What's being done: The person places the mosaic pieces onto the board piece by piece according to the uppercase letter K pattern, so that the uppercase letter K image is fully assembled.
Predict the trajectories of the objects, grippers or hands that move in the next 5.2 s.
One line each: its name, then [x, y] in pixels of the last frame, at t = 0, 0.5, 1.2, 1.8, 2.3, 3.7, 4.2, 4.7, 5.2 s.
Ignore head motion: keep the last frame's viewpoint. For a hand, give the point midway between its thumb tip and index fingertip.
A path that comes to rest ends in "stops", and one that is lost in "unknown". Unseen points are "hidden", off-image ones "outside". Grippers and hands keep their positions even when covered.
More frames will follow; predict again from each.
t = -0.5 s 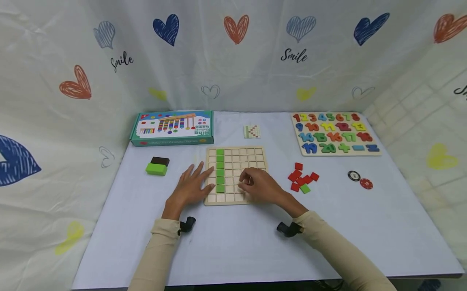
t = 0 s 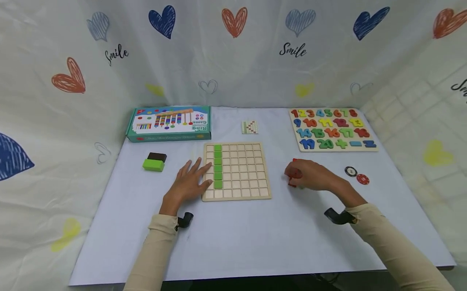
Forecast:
green square mosaic tile: [302, 185] [301, 184] [301, 184] [302, 184] [278, 173] [218, 193] stops
right hand: [293, 181] [308, 187] [307, 188] [309, 187] [285, 174] [223, 194] [223, 195] [228, 193] [278, 166]

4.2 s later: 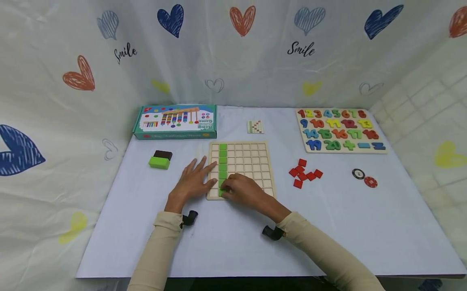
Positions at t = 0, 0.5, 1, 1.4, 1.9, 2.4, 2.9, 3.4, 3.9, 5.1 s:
red square mosaic tile: [302, 163] [302, 163] [302, 162] [302, 162] [302, 162] [302, 161] [292, 154] [256, 145] stops
right hand: [228, 194] [233, 192] [284, 167] [307, 164] [308, 164] [307, 163] [298, 155] [263, 144] [259, 146] [265, 144]

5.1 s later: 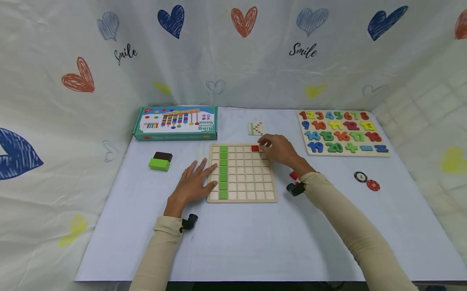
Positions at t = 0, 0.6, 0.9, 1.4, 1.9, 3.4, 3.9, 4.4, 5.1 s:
red square mosaic tile: [321, 178] [321, 178] [319, 176] [318, 175] [318, 175] [247, 154] stops
right hand: [266, 146] [304, 165] [325, 176] [325, 179] [326, 177] [254, 154] [254, 154] [254, 155] [299, 168]

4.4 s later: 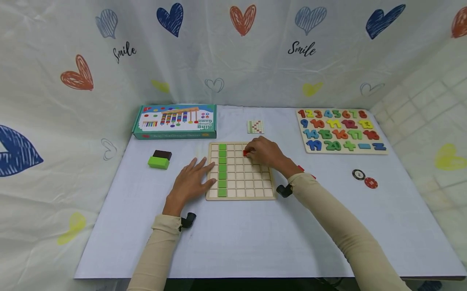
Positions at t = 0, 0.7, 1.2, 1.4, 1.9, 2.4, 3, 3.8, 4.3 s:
red square mosaic tile: [299, 170] [299, 170] [298, 168] [297, 168] [297, 168] [297, 167] [275, 158] [239, 160] [239, 160]
right hand: [253, 153] [298, 165] [304, 171] [305, 171] [305, 170] [305, 169] [283, 158] [246, 159] [246, 160]

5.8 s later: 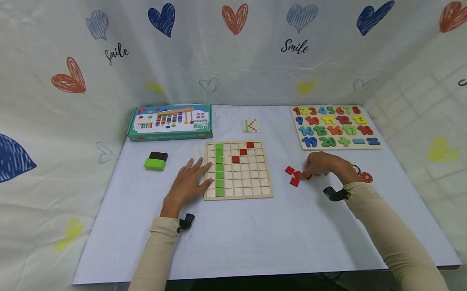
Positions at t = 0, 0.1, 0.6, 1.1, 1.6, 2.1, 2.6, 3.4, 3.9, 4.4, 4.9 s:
red square mosaic tile: [308, 177] [307, 177] [307, 178] [306, 177] [296, 164] [236, 163] [227, 167] stops
right hand: [311, 174] [311, 176] [313, 177] [313, 177] [303, 165] [246, 163] [235, 167] [238, 161] [277, 161] [296, 171] [294, 169]

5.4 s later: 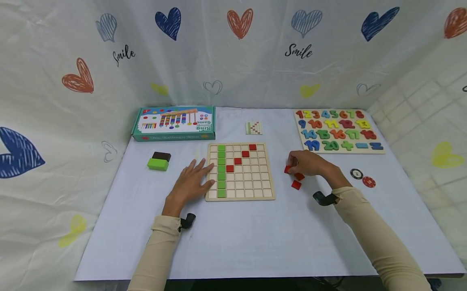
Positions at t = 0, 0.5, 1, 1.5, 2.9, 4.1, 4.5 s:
red square mosaic tile: [288, 169] [281, 163] [251, 164] [238, 176] stops
right hand: [295, 170] [288, 164] [259, 165] [244, 176] [274, 167] [308, 182] [309, 179]

